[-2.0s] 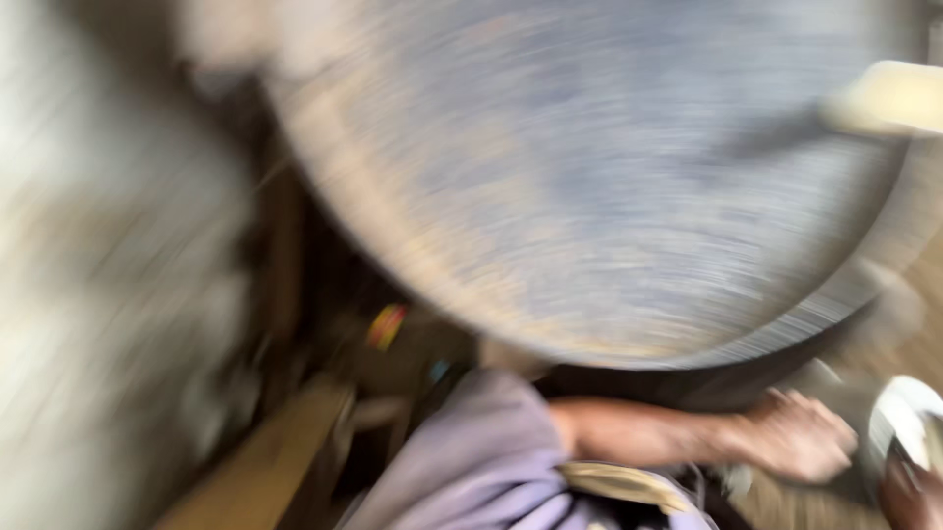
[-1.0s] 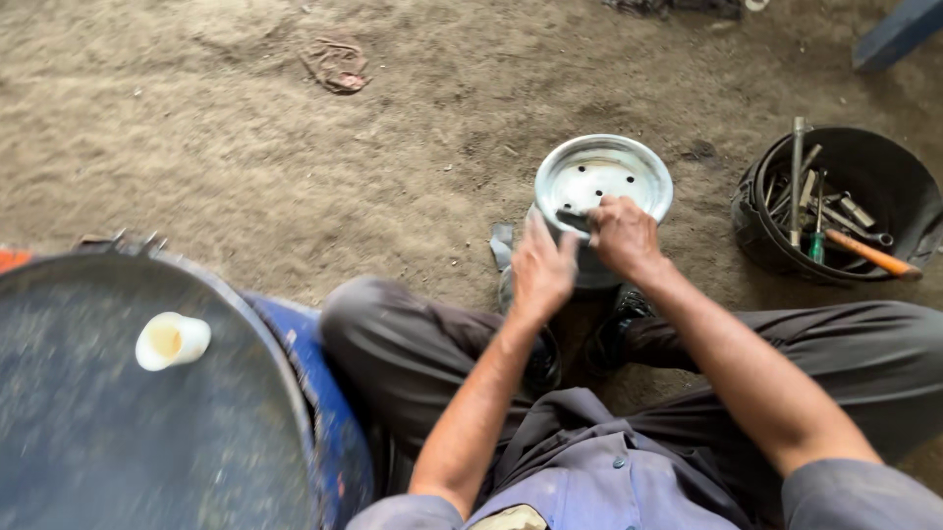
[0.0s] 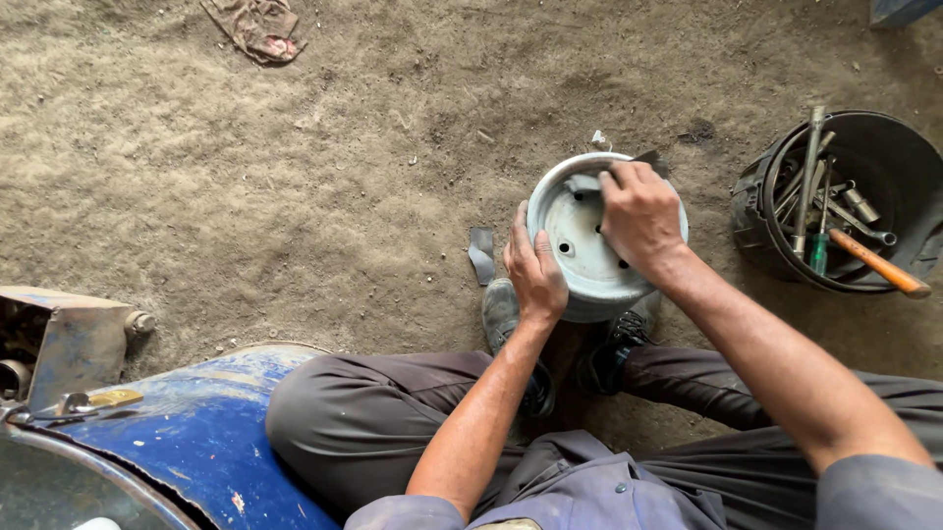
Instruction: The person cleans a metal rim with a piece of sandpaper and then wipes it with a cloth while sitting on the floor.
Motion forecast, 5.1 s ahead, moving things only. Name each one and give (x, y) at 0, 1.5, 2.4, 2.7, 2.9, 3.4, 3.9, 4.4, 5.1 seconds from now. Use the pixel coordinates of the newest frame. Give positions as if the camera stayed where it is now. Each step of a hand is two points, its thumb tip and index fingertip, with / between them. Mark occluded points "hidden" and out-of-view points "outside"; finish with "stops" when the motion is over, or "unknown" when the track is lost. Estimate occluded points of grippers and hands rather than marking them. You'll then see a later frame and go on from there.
silver metal wheel rim: (604, 233) (617, 264) (619, 255) (609, 247) (608, 246) (605, 240) stops
folded dark sandpaper strip: (626, 171) (593, 198) (660, 236) (650, 276) (648, 232) (643, 268) (643, 262) (650, 236) (645, 252)
left hand: (542, 232)/(522, 202) (561, 265)/(534, 229) (567, 262)/(539, 217) (570, 262)/(548, 213) (572, 261)/(549, 213) (558, 258)/(545, 210) (554, 249)/(514, 212) (552, 250)/(521, 215) (555, 252)/(524, 216)
right hand: (613, 195)/(606, 175) (586, 187)/(591, 161) (674, 223)/(687, 206) (669, 269)/(689, 249) (665, 215)/(676, 194) (670, 262)/(685, 240) (665, 257)/(683, 235) (663, 224)/(682, 198) (664, 246)/(678, 224)

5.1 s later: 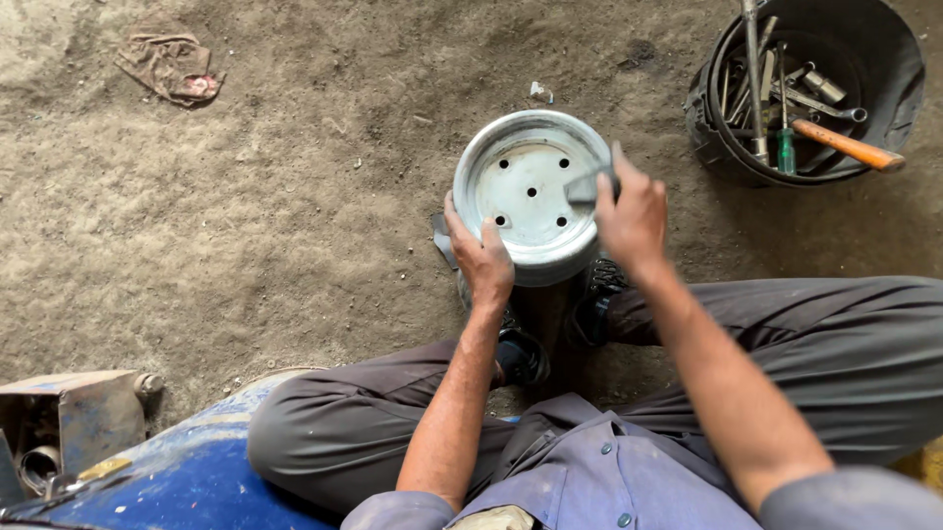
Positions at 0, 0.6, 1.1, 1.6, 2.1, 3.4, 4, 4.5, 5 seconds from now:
folded dark sandpaper strip: (588, 187) (588, 175) (566, 154) (564, 150) (572, 163) (541, 153) (495, 177) (488, 189) (514, 159)
left hand: (488, 221)/(450, 193) (488, 222)/(450, 195) (489, 224)/(450, 196) (490, 226)/(452, 197) (489, 228)/(449, 200) (544, 135)/(546, 130) (485, 151)/(488, 153) (482, 168)/(469, 179) (516, 130)/(511, 132)
right hand: (604, 176)/(616, 146) (596, 169)/(607, 146) (580, 143)/(584, 109) (578, 135)/(587, 100) (581, 151)/(588, 117) (548, 151)/(568, 102) (555, 143)/(563, 131) (555, 142)/(565, 127) (556, 143)/(572, 128)

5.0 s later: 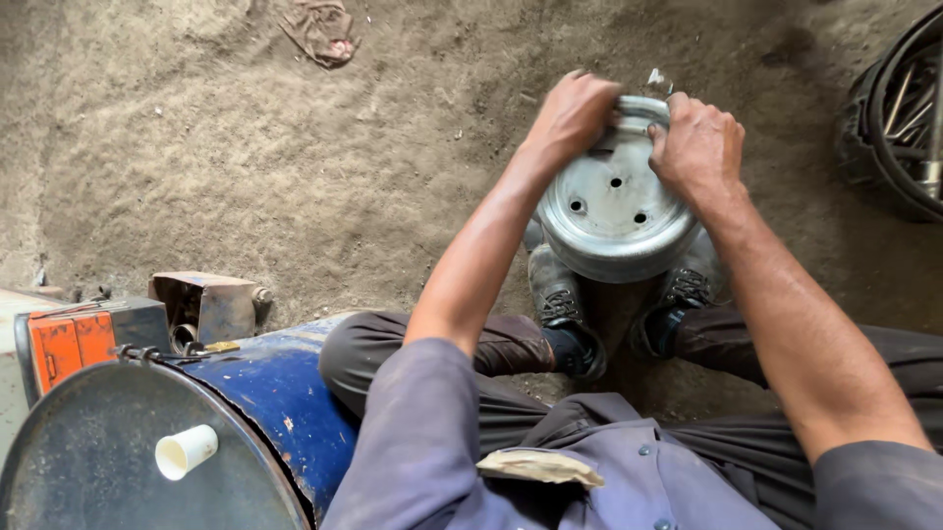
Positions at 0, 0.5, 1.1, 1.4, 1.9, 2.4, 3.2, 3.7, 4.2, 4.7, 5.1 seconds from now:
folded dark sandpaper strip: (604, 143) (568, 214) (585, 161) (562, 211) (578, 176) (588, 153) (640, 143) (601, 140) (611, 132) (640, 132) (567, 177)
left hand: (613, 112)/(606, 115) (557, 202)/(537, 213) (587, 128)/(581, 129) (558, 201)/(543, 191) (572, 155)/(559, 153) (580, 132)/(569, 129) (641, 122)/(650, 98) (597, 120)/(598, 105) (602, 121)/(598, 107) (637, 130)/(639, 99) (562, 162)/(546, 156)
right hand: (652, 132)/(675, 117) (655, 133)/(679, 121) (659, 134)/(680, 121) (658, 134)/(680, 122) (656, 138)/(676, 126) (657, 136)/(675, 121) (670, 102)/(663, 123) (671, 95)/(668, 139) (667, 100)/(660, 153) (664, 97)/(658, 130) (663, 94)/(664, 135)

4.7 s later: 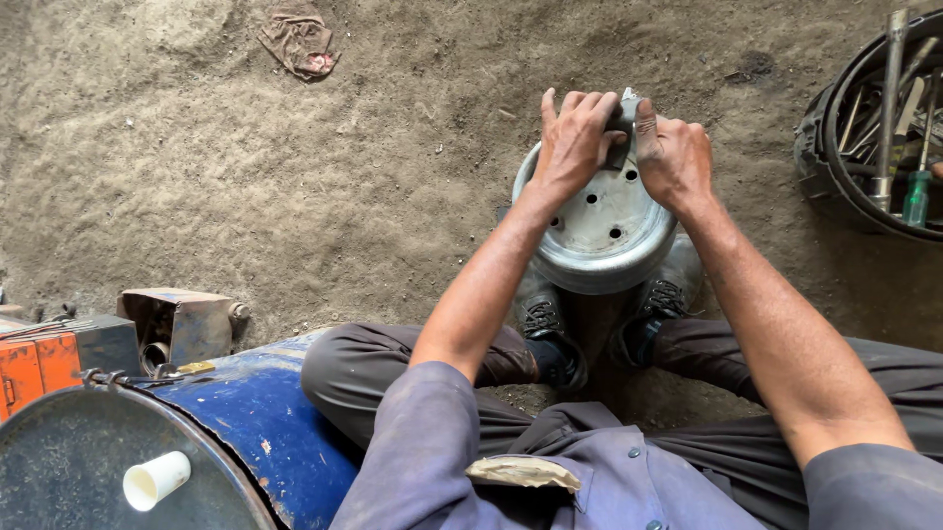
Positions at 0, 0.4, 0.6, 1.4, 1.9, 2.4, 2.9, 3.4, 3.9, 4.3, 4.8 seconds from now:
folded dark sandpaper strip: (619, 137) (548, 181) (541, 211) (553, 199) (548, 217) (555, 171) (550, 199) (544, 228) (541, 203) (535, 196) (533, 191)
left hand: (616, 135)/(617, 104) (543, 166)/(527, 161) (535, 196)/(515, 196) (547, 181)/(527, 176) (545, 211)/(521, 205) (554, 162)/(534, 160) (546, 189)/(524, 188) (542, 229)/(514, 219) (536, 194)/(512, 190) (526, 184)/(510, 181) (522, 180)/(508, 178)
right hand: (640, 102)/(637, 135) (640, 99)/(642, 140) (637, 102)/(641, 141) (632, 116)/(652, 143) (631, 115)/(648, 136) (631, 112)/(652, 138) (631, 114)/(655, 139) (631, 122)/(647, 129) (631, 124)/(634, 111) (627, 118)/(628, 111) (630, 114)/(629, 103)

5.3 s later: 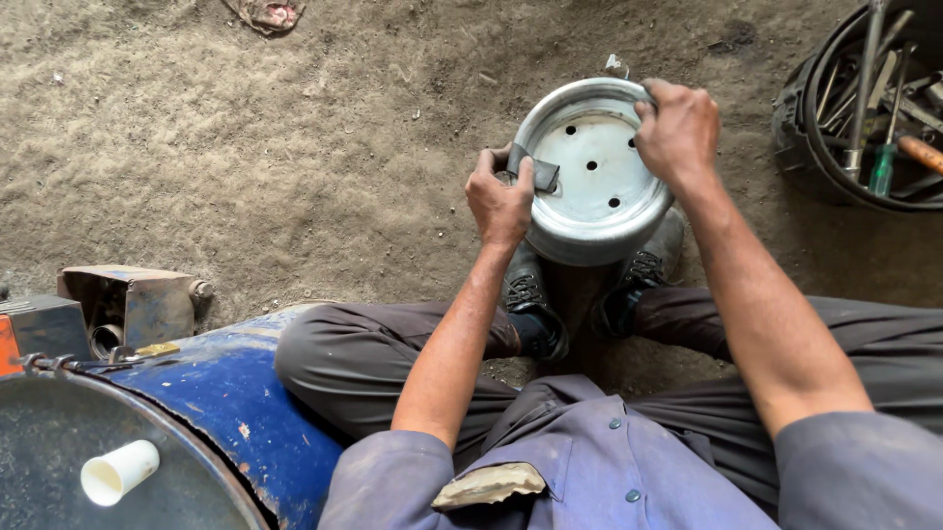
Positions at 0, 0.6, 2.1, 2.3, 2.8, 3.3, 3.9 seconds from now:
folded dark sandpaper strip: (535, 172) (555, 211) (554, 141) (608, 113) (578, 117) (609, 102) (629, 112)
left hand: (525, 161)/(510, 155) (551, 199)/(512, 184) (555, 123)/(539, 124) (609, 103)/(605, 91) (571, 105)/(560, 95) (604, 102)/(592, 82) (625, 110)/(615, 84)
right hand: (638, 100)/(638, 91) (649, 100)/(651, 79) (671, 76)/(655, 124) (668, 74)/(649, 111) (664, 73)/(646, 113) (653, 75)/(644, 113) (662, 74)/(655, 100)

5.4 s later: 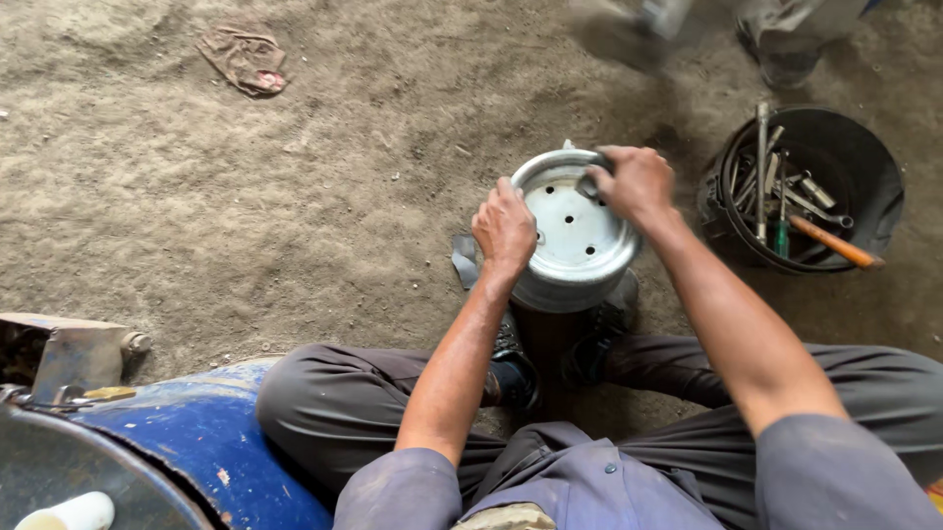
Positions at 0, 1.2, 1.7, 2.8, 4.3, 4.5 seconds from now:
folded dark sandpaper strip: (592, 180) (615, 195) (620, 246) (614, 256) (612, 191) (577, 168)
left hand: (519, 190)/(509, 188) (521, 185)/(511, 166) (519, 187)/(508, 168) (513, 186)/(505, 172) (520, 188)/(508, 172) (525, 187)/(513, 172)
right hand: (586, 172)/(594, 156) (627, 182)/(633, 182) (637, 231)/(639, 234) (630, 236)/(648, 209) (624, 176)/(624, 173) (589, 152)/(584, 142)

